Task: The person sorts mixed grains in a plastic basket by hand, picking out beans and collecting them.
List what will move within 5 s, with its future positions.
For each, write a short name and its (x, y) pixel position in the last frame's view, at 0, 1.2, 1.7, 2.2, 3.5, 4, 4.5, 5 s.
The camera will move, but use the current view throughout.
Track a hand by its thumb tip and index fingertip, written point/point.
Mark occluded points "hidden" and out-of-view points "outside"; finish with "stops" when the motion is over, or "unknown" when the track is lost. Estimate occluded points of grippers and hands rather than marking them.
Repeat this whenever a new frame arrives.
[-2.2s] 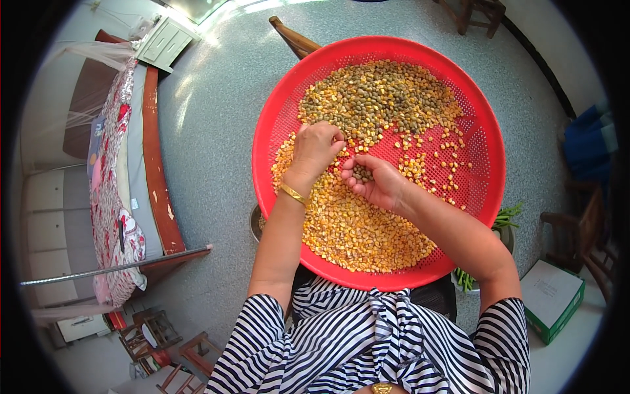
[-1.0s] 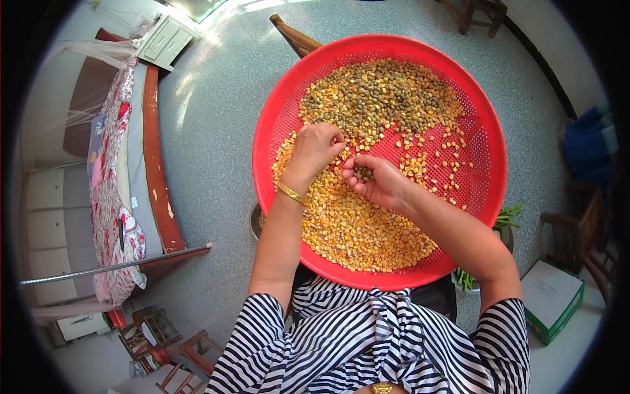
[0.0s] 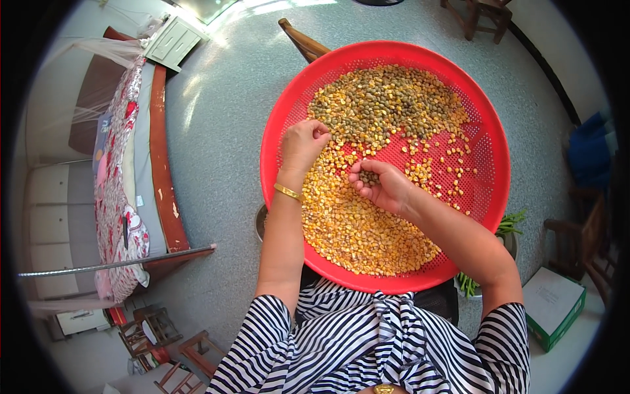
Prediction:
left hand: (326, 135)/(323, 133) (327, 136)/(324, 133) (329, 137)/(327, 134) (334, 134)/(331, 131) (336, 134)/(334, 132) (332, 140)/(330, 137) (342, 138)/(342, 134) (337, 141)/(333, 138)

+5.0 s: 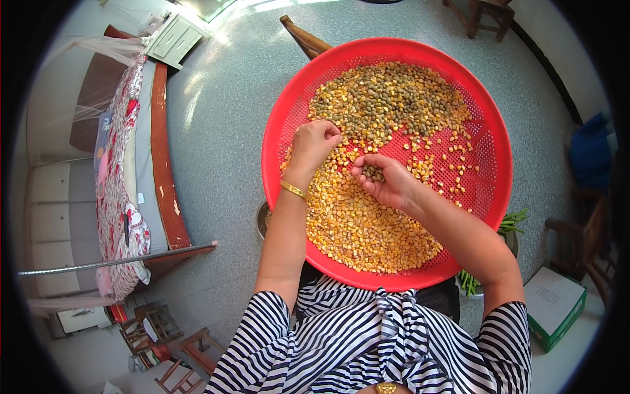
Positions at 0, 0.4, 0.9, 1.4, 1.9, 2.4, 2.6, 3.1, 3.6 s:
left hand: (339, 137)/(335, 134) (337, 133)/(334, 131) (343, 133)/(341, 129) (343, 132)/(341, 128) (344, 132)/(342, 128) (347, 134)/(344, 135) (342, 131)/(341, 128) (353, 138)/(350, 134) (356, 139)/(353, 139)

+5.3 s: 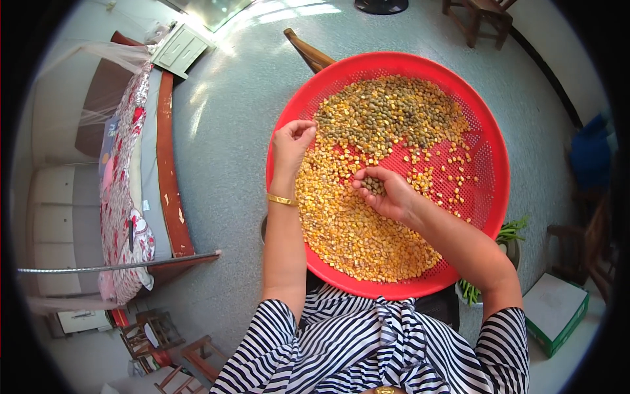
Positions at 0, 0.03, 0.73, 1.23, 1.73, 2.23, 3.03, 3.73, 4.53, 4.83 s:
handful of brownish beans: (373, 185) (372, 186) (366, 192) (364, 195) (370, 191) (377, 177) (291, 216) (242, 238) hidden hidden
left hand: (323, 133)/(322, 126) (319, 133)/(316, 125) (357, 107)/(355, 90) (316, 119)/(314, 116) (320, 124)/(316, 122) (318, 116)/(322, 118) (372, 183)/(378, 180) (231, 226)/(231, 220) (240, 189)/(228, 176) (340, 165)/(344, 147)
right hand: (368, 169)/(360, 175) (367, 170)/(359, 176) (360, 178)/(352, 182) (355, 181)/(350, 185) (361, 177)/(356, 181) (371, 161)/(364, 166) (357, 201)/(347, 192) (384, 150)/(380, 148) (383, 167)/(375, 155) (374, 188)/(361, 165)

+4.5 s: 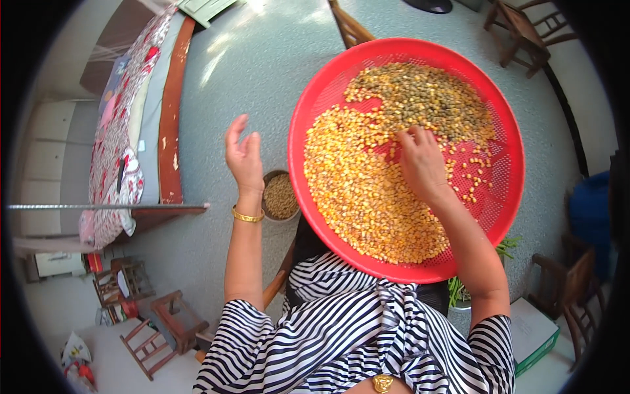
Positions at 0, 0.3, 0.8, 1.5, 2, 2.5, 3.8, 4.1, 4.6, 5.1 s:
left hand: (257, 137)/(247, 121) (368, 136)/(377, 120) (362, 140)/(365, 112) (402, 140)/(400, 135) (401, 145)/(403, 143) (397, 91)/(404, 88) (391, 138)/(393, 136) (383, 120)/(382, 116) (385, 126)/(384, 122) (383, 129)/(381, 127)
right hand: (408, 150)/(403, 136) (395, 167)/(387, 142) (374, 191)/(372, 161) (370, 191)/(369, 181) (398, 145)/(383, 149) (385, 158)/(375, 161) (392, 154)/(381, 156) (396, 152)/(383, 153) stops

